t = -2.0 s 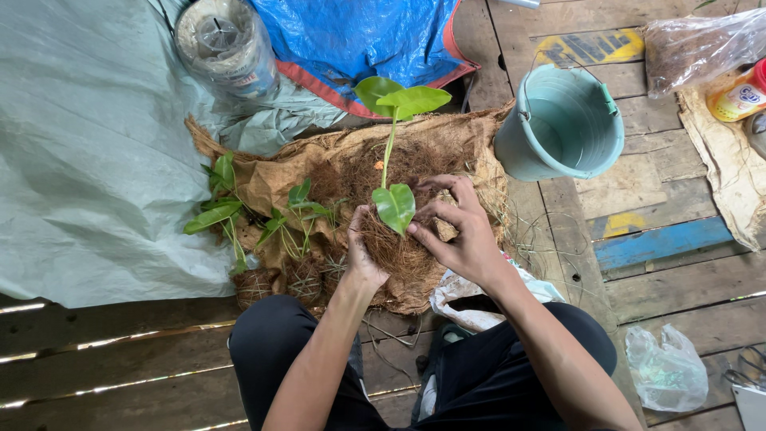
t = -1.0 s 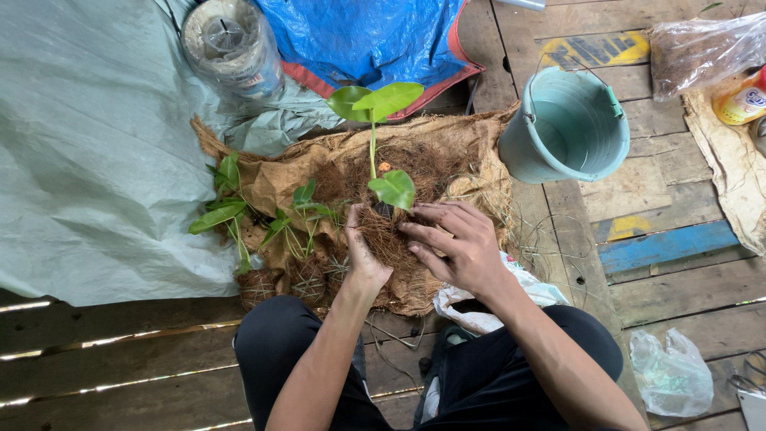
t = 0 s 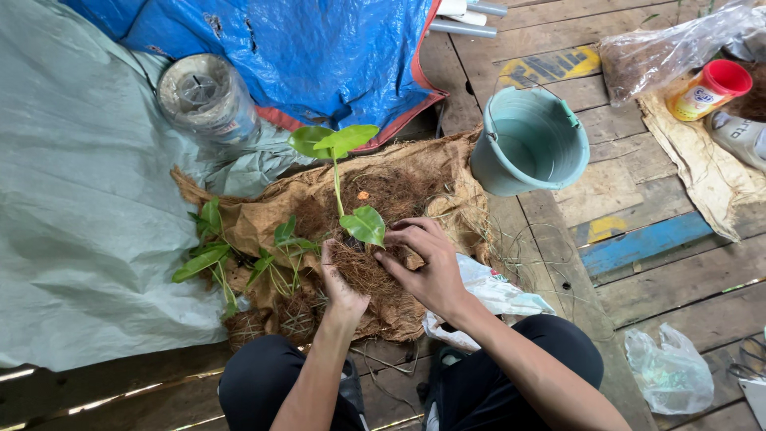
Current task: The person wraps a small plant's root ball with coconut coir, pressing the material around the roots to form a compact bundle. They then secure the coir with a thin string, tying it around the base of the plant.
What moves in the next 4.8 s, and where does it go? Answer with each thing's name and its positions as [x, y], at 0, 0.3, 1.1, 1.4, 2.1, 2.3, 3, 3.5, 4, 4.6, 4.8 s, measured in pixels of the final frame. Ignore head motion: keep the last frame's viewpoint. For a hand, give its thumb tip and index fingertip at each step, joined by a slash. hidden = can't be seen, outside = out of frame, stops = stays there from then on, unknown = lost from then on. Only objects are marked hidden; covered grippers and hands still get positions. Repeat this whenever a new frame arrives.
right hand: [381, 258]/[386, 240] [381, 257]/[394, 221] [383, 257]/[389, 221] [383, 256]/[390, 223] [379, 261]/[374, 233] [380, 259]/[379, 232] [377, 277]/[370, 259] [377, 272]/[378, 256] [376, 276]/[378, 258] [387, 260]/[386, 239] [381, 277]/[373, 251]

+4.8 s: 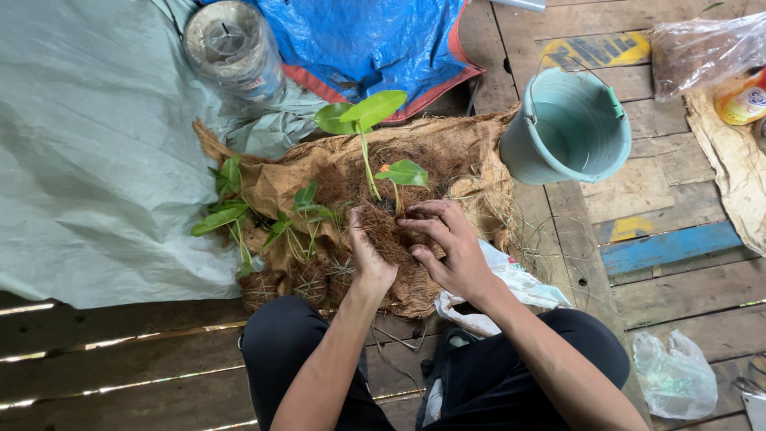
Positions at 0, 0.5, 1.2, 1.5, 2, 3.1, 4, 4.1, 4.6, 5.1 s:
leafy plant with coir-wrapped root ball: [390, 230] [389, 229] [397, 231] [404, 229] [419, 229] [428, 224] [432, 226] [425, 227] [405, 229] [392, 225]
left hand: [356, 206]/[384, 200] [357, 206]/[385, 200] [364, 211]/[378, 199] [361, 213]/[376, 202] [386, 212]/[407, 204] [460, 244]/[454, 218] [407, 217]/[395, 186] [400, 213]/[391, 183] [370, 214]/[381, 200] [348, 217]/[366, 203]
right hand: [411, 249]/[406, 222] [420, 247]/[407, 230] [418, 228]/[420, 197] [449, 214]/[433, 182] [456, 218]/[434, 206] [467, 207]/[434, 205] [472, 210]/[444, 201] [466, 215]/[447, 205] [444, 210]/[423, 200] [443, 224]/[450, 165]

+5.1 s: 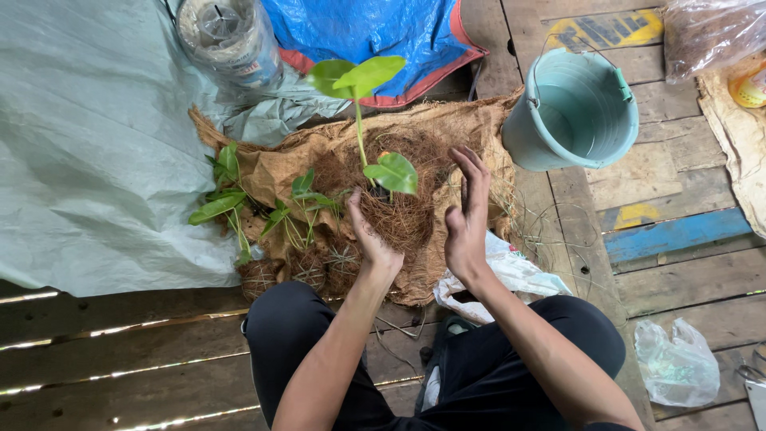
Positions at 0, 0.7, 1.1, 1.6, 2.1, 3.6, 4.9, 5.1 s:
leafy plant with coir-wrapped root ball: [394, 212] [407, 211] [381, 213] [339, 215] [339, 220] [376, 200] [391, 219] [386, 220]
tuft of brown coconut coir: hidden hidden hidden hidden [400, 186] [454, 141] [406, 202] hidden
left hand: [349, 204]/[367, 189] [382, 210]/[385, 191] [340, 201]/[369, 187] [286, 224]/[306, 198] [288, 223]/[311, 203] [333, 177]/[370, 169] [355, 197]/[395, 191] [351, 199]/[392, 188]
right hand: [445, 211]/[453, 149] [404, 206]/[433, 184] [462, 187]/[421, 168] [410, 197]/[404, 193] [395, 200]/[391, 193] [463, 132]/[463, 129] [417, 238]/[407, 212] [433, 263]/[400, 209]

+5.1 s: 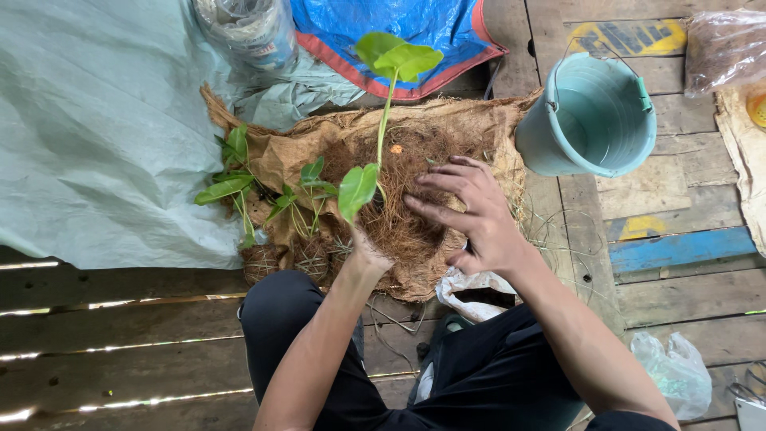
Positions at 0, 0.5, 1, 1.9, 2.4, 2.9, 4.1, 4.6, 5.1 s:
leafy plant with coir-wrapped root ball: [395, 212] [402, 211] [395, 208] [405, 210] [395, 205] [412, 214] [400, 203] [407, 211] [408, 209]
left hand: [361, 189]/[402, 181] [370, 186]/[397, 182] [353, 185]/[394, 178] [366, 189]/[392, 177] [350, 187]/[375, 173] [390, 201]/[388, 178] [354, 191]/[374, 179] [366, 205]/[375, 195] [368, 197]/[385, 194]
right hand: [442, 256]/[411, 201] [431, 204]/[418, 190] [435, 204]/[432, 188] [410, 197]/[427, 140] [457, 166]/[428, 155] [438, 189]/[413, 195] [384, 222]/[397, 182] [387, 234]/[422, 171] [397, 235]/[416, 183]

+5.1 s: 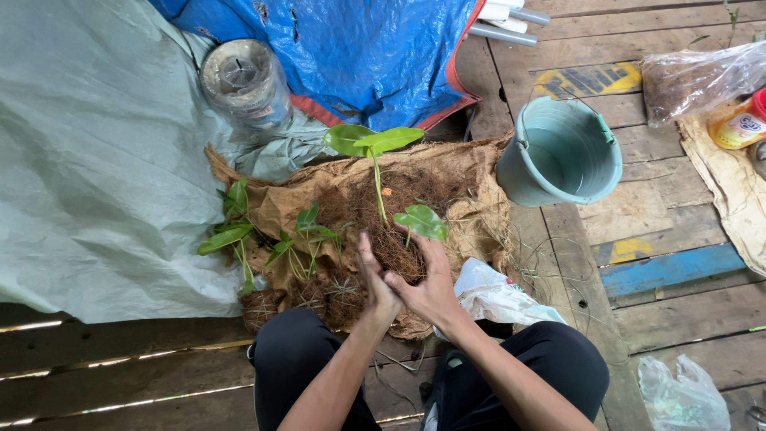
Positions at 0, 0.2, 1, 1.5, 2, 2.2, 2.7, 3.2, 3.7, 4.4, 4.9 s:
leafy plant with coir-wrapped root ball: [396, 249] [407, 249] [414, 249] [406, 245] [383, 245] [386, 248] [392, 243] [404, 234] [406, 232] [392, 243] [392, 253]
thin pale string: hidden hidden hidden [475, 222] [457, 238] [445, 220] [462, 188] [500, 158] [517, 155] [470, 194] [421, 224]
left hand: [358, 240]/[375, 235] [374, 241]/[377, 240] [396, 238]/[400, 238] [379, 227]/[395, 224] [350, 236]/[370, 229] [353, 235]/[372, 231] [356, 230]/[377, 225] [368, 221]/[389, 216] [369, 221]/[389, 217] [355, 225]/[382, 219] [348, 233]/[385, 224]
right hand: [385, 276]/[401, 225] [405, 257]/[411, 226] [399, 257]/[418, 222] [477, 226]/[470, 224] [448, 246]/[454, 243] [440, 229]/[446, 231] [461, 189]/[465, 195] [501, 160]/[494, 165] [517, 168]/[516, 157] [475, 203]/[475, 203] [428, 231]/[427, 226]

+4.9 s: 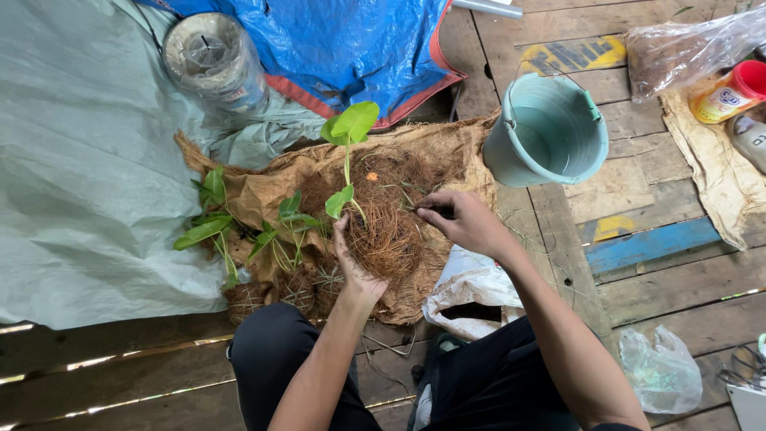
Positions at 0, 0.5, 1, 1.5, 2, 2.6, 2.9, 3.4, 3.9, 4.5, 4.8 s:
leafy plant with coir-wrapped root ball: [383, 237] [375, 236] [388, 240] [390, 243] [366, 230] [394, 235] [414, 227] [404, 224] [390, 224] [398, 221] [397, 219]
thin pale string: [413, 206] [413, 222] [408, 182] [428, 197] [396, 215] [371, 222] [377, 215] [371, 217] [378, 211] [384, 216] [382, 216]
left hand: [337, 217]/[375, 207] [334, 212]/[372, 204] [350, 214]/[385, 209] [354, 214]/[397, 213] [318, 210]/[357, 204] [351, 218]/[382, 213] [384, 225]/[394, 212] [404, 232]/[394, 210] [384, 230]/[352, 220] [389, 237]/[364, 216] [395, 229]/[377, 204]
right hand: [421, 213]/[419, 208] [423, 224]/[422, 219] [429, 178]/[410, 177] [489, 134]/[471, 128] [390, 266]/[389, 207] [395, 243]/[399, 218] [422, 221]/[424, 201] [413, 222]/[418, 197] [425, 220]/[407, 204] [416, 240]/[419, 227] [418, 237]/[418, 222]

